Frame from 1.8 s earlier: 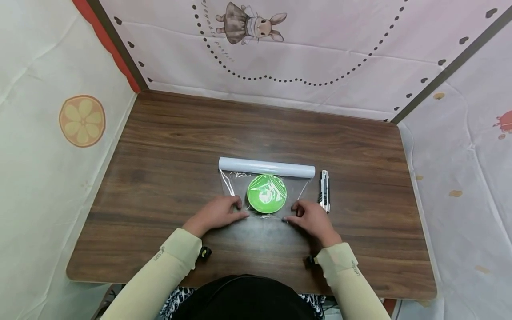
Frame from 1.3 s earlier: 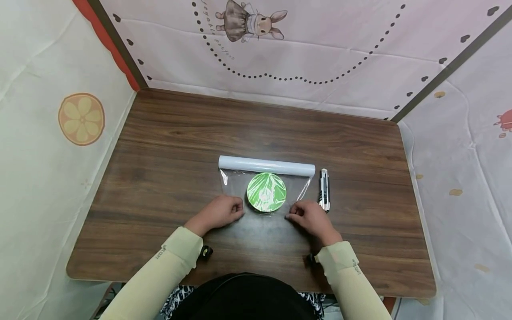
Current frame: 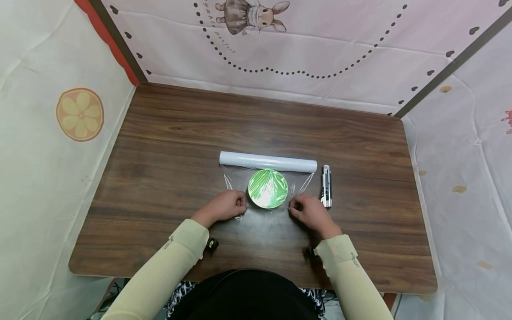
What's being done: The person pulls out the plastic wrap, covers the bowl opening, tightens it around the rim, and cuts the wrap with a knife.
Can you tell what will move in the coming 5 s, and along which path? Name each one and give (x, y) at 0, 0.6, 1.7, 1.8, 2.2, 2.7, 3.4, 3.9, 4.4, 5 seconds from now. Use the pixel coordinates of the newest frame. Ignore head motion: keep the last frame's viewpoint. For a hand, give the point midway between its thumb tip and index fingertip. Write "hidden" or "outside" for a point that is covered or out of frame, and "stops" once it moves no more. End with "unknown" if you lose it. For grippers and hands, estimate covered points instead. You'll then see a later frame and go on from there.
left hand: (235, 207) (236, 205) (241, 197) (241, 197) (242, 197) (245, 193) (244, 186) (244, 180) stops
right hand: (280, 208) (278, 203) (273, 194) (273, 193) (274, 189) (271, 190) (267, 185) stops

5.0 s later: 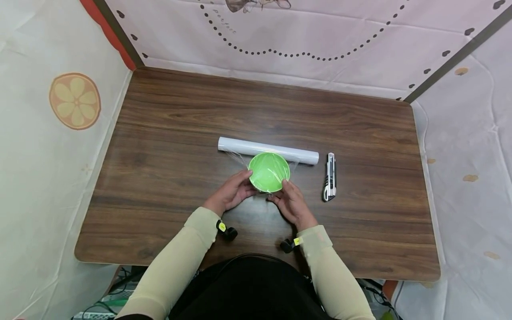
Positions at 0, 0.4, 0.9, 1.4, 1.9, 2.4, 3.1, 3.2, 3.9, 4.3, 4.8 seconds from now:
right hand: (267, 176) (266, 176) (268, 176) (265, 180) (264, 180) (262, 180) (263, 185) (264, 187) (259, 189) (252, 196) (253, 193)

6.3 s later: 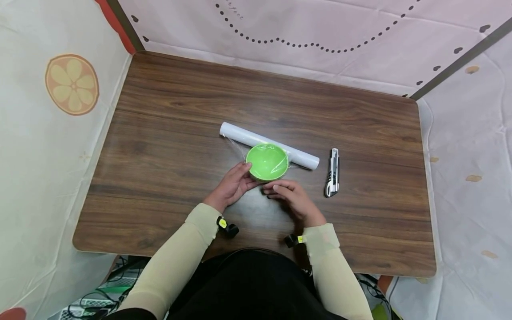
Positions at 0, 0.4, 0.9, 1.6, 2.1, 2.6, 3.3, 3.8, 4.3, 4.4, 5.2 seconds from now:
left hand: (244, 162) (241, 165) (240, 166) (243, 170) (240, 175) (241, 165) (227, 167) (221, 164) (212, 167) (211, 167) (219, 173)
right hand: (259, 186) (284, 166) (283, 152) (287, 146) (287, 146) (293, 147) (312, 154) (325, 161) (325, 167) (325, 168) (324, 156)

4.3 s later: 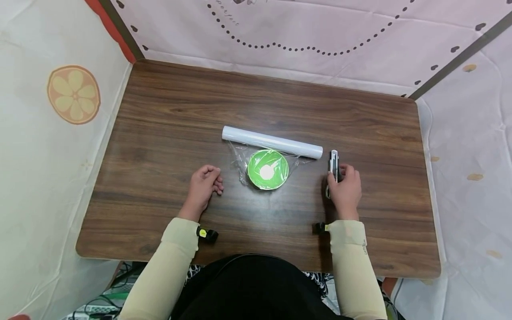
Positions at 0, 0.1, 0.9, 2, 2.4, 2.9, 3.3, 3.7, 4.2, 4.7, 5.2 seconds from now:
green bowl: (268, 170) (268, 170) (268, 170) (268, 169) (267, 169) (263, 170) (258, 168) (256, 167) (254, 165) (253, 160) (256, 161)
roll of plastic wrap: (272, 142) (272, 142) (272, 142) (271, 143) (272, 143) (272, 134) (276, 135) (280, 140) (289, 145) (294, 157) (299, 162)
left hand: (211, 170) (211, 171) (218, 176) (246, 177) (244, 176) (238, 174) (235, 170) (232, 168) (230, 159) (233, 150) (237, 145)
right hand: (324, 169) (324, 169) (323, 157) (270, 142) (270, 142) (274, 138) (277, 141) (278, 147) (285, 151) (288, 159) (287, 166)

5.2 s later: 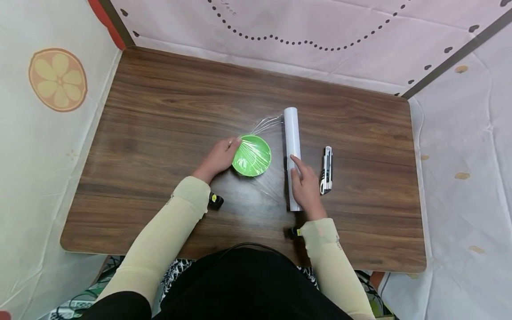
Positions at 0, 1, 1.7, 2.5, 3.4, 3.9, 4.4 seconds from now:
left hand: (232, 140) (221, 135) (253, 148) (235, 140) stops

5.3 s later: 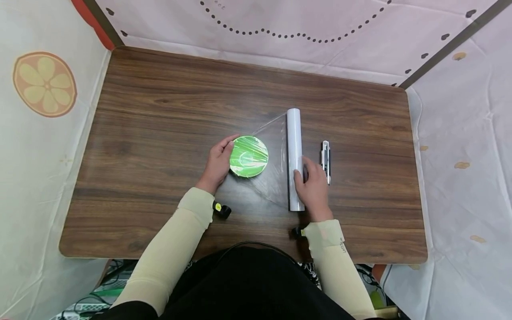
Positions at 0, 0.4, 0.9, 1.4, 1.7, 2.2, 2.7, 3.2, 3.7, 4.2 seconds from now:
silver and black utility knife: (326, 164) (325, 161) (324, 160) (321, 160) (327, 158) (332, 157) (327, 156) (319, 161) (316, 161) (313, 161)
right hand: (290, 163) (313, 157) (314, 159) (313, 162) (317, 160) (319, 152) (315, 153) (308, 156) (302, 154) (300, 152)

